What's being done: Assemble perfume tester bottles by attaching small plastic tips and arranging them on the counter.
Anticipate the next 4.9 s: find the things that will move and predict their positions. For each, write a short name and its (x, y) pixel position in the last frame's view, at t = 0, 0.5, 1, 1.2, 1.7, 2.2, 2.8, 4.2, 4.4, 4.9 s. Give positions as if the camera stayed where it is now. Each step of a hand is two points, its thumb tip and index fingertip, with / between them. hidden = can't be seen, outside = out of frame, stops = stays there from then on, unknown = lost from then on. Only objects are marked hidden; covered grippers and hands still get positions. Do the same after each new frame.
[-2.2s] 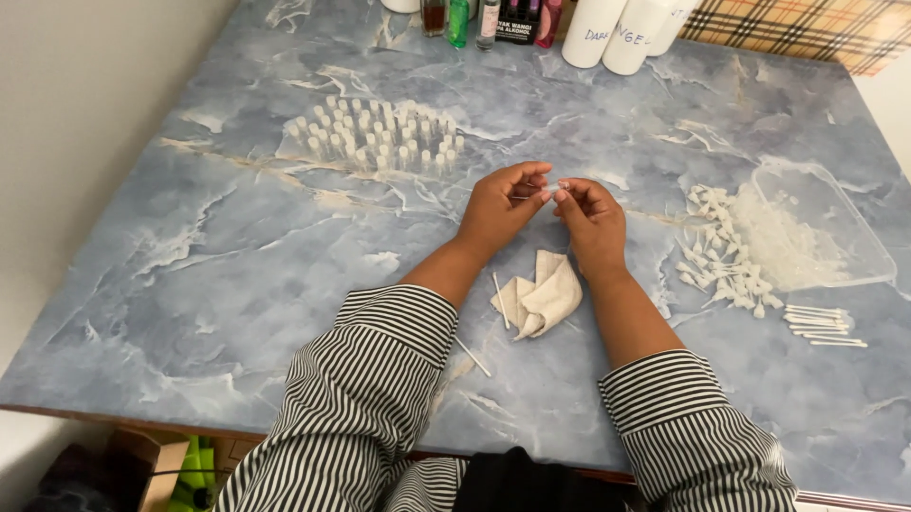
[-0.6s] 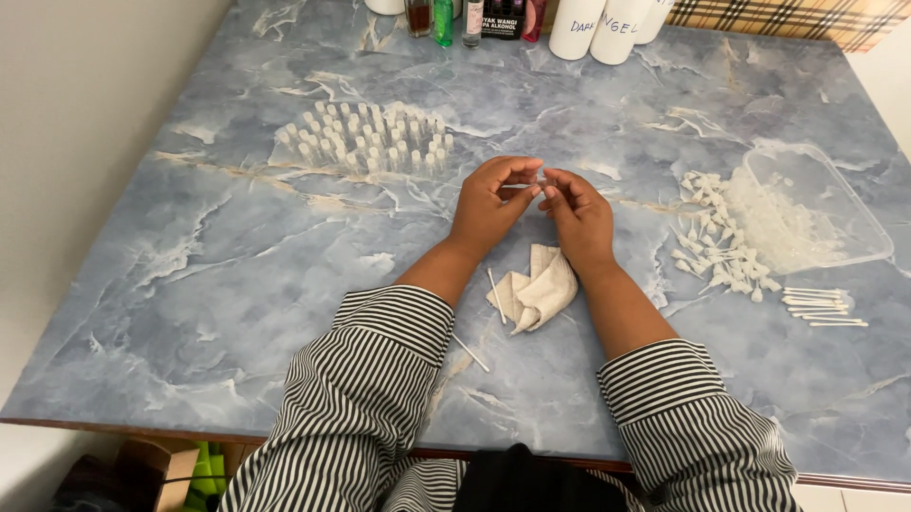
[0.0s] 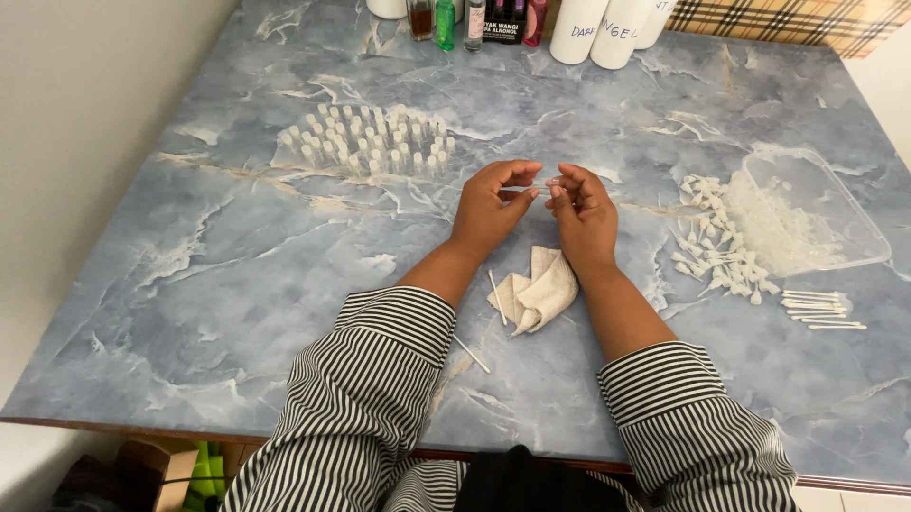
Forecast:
white cotton swab: (498, 297) (498, 297) (498, 297) (498, 297) (498, 297) (498, 297) (498, 297) (493, 291) (497, 278) (516, 232)
right hand: (557, 187)/(562, 164) (553, 187)/(566, 166) (542, 192)/(550, 183) (540, 192)/(549, 185) (543, 191)/(550, 185) (546, 189)/(551, 180) (546, 190)/(548, 184) (508, 306)/(494, 288) (505, 295)/(499, 285) (520, 239)/(516, 235)

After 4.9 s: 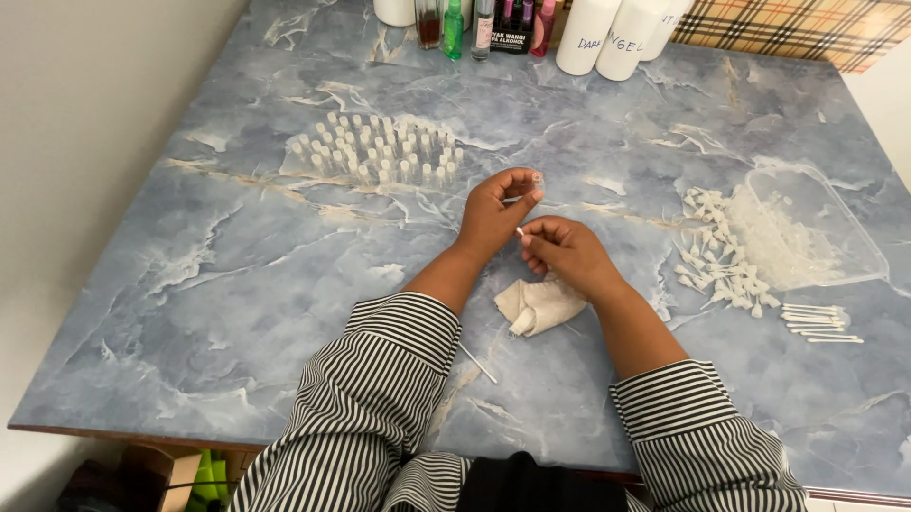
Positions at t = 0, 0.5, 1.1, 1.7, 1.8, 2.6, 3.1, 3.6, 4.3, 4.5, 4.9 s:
small clear tester vial: (535, 179) (538, 181) (537, 179) (535, 179) (536, 178) (545, 192) (546, 187) (547, 182) (555, 188) stops
cream wiping cloth: (541, 304) (541, 304) (545, 304) (557, 315) (565, 274) (551, 211) (556, 216) (556, 212) (575, 192) (574, 202) (585, 200)
white cotton swab: (522, 235) (526, 247) (529, 261) stops
left hand: (539, 192)/(536, 176) (542, 194)/(541, 177) (543, 193)/(541, 177) (540, 193)/(538, 177) (540, 193)/(539, 176) (552, 205)/(552, 185) (549, 202)/(549, 181) (550, 196)/(546, 169) (556, 192)/(560, 176) stops
right hand: (524, 241)/(520, 237) (522, 253)/(516, 244) (566, 278)/(570, 265) (546, 314)/(541, 297) (565, 262)/(555, 251) (562, 196)/(573, 180) (556, 198)/(562, 186) (560, 196)/(566, 186) (566, 195)/(575, 179) (566, 197)/(572, 176) (560, 204)/(570, 183)

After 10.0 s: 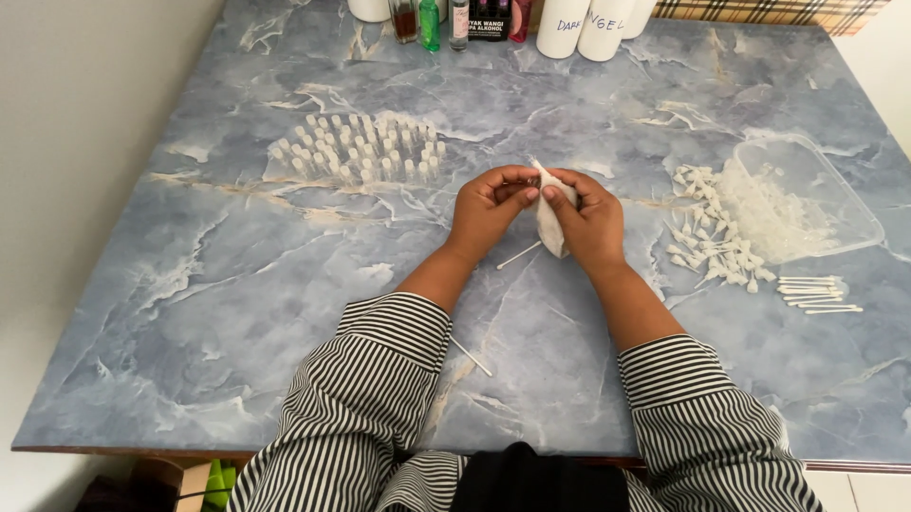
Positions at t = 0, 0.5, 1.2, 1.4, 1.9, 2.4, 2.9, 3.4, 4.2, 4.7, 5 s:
small clear tester vial: hidden (532, 190) (539, 189) (523, 177) (524, 174) (518, 174) (515, 180) (517, 178) (527, 191) stops
cream wiping cloth: (552, 212) (555, 209) (560, 209) (557, 207) (551, 217) (538, 286) (539, 266) stops
white cotton swab: (520, 253) (520, 253) (520, 253) (520, 253) (520, 253) (534, 226) (547, 201) (559, 179) (543, 192) stops
left hand: (538, 192)/(534, 171) (543, 195)/(537, 178) (552, 193)/(547, 177) (535, 181)/(531, 167) (532, 180)/(528, 167) (522, 174)/(524, 157) (525, 186)/(527, 162) (524, 186)/(528, 166) (531, 198)/(539, 181) stops
right hand: (545, 188)/(548, 170) (548, 189)/(553, 171) (565, 173)/(566, 165) (558, 176)/(563, 165) (544, 189)/(549, 177) (514, 275)/(505, 261) (540, 246)/(535, 247) (584, 183)/(588, 186) (560, 196)/(562, 197) (561, 200)/(556, 199) (558, 197)/(554, 194)

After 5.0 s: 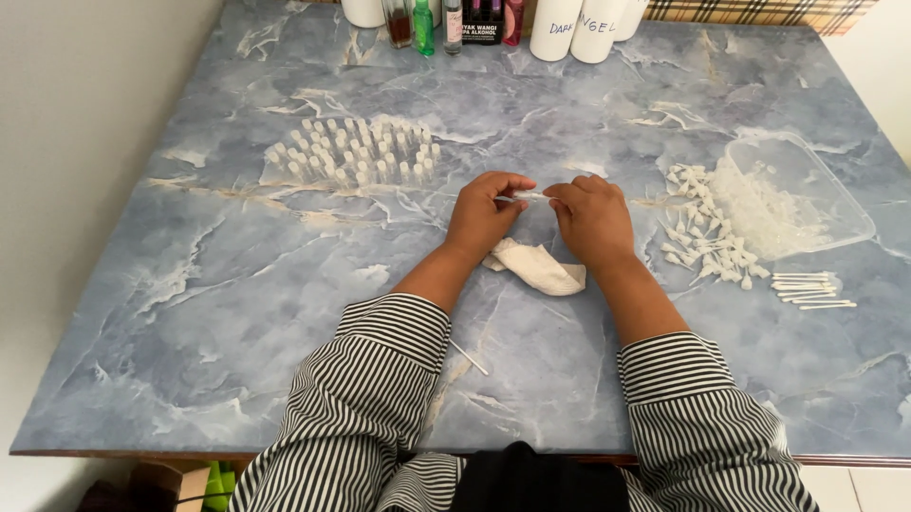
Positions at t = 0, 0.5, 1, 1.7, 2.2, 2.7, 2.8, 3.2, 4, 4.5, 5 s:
left hand: (526, 204)/(532, 184) (526, 205)/(532, 186) (525, 206)/(533, 187) (525, 205)/(532, 190) (527, 206)/(533, 191) (527, 204)/(533, 188) (528, 204)/(535, 188) (527, 203)/(531, 184) (515, 183)/(515, 164) (528, 194)/(525, 175) (533, 197)/(531, 179)
right hand: (554, 200)/(551, 197) (553, 201)/(551, 199) (543, 204)/(547, 203) (542, 208)/(545, 207) (545, 206)/(550, 204) (544, 206)/(545, 206) (542, 205)/(544, 204) (553, 194)/(562, 199) (559, 193)/(563, 194) (542, 206)/(543, 185) (541, 201)/(537, 183)

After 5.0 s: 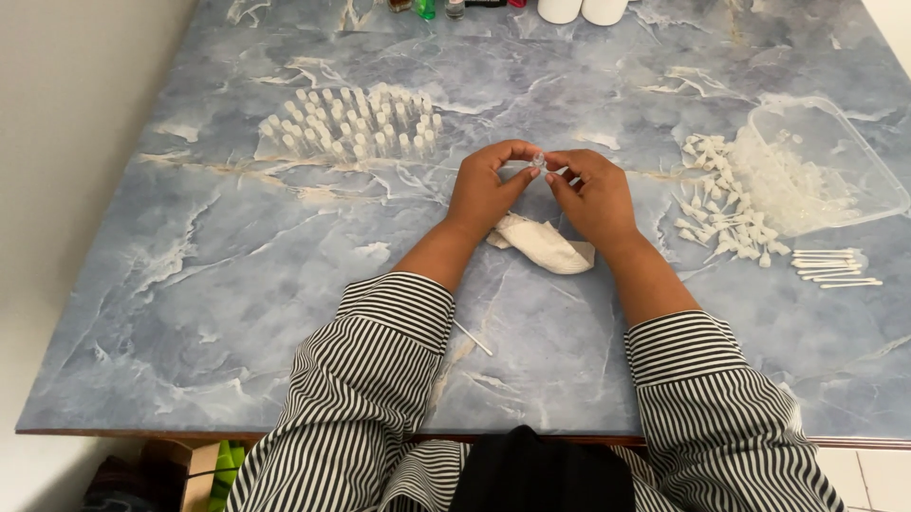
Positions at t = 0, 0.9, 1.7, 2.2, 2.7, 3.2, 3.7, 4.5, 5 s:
small clear tester vial: (538, 164) (535, 173) (528, 170) hidden hidden hidden hidden (650, 149) hidden
left hand: (540, 171)/(539, 151) (531, 182)/(537, 159) (530, 189)/(529, 146) (532, 197)/(510, 178) (529, 196)/(511, 189) (515, 209)/(509, 202) (511, 215)/(507, 209) (678, 167)/(678, 145) (695, 159)/(702, 142)
right hand: (548, 175)/(545, 156) (548, 187)/(544, 170) (550, 197)/(547, 186) (549, 197)/(553, 198) (548, 197)/(553, 198) (529, 200)/(534, 199) (529, 209)/(530, 207) (758, 114)/(766, 101) (701, 158)/(699, 144)

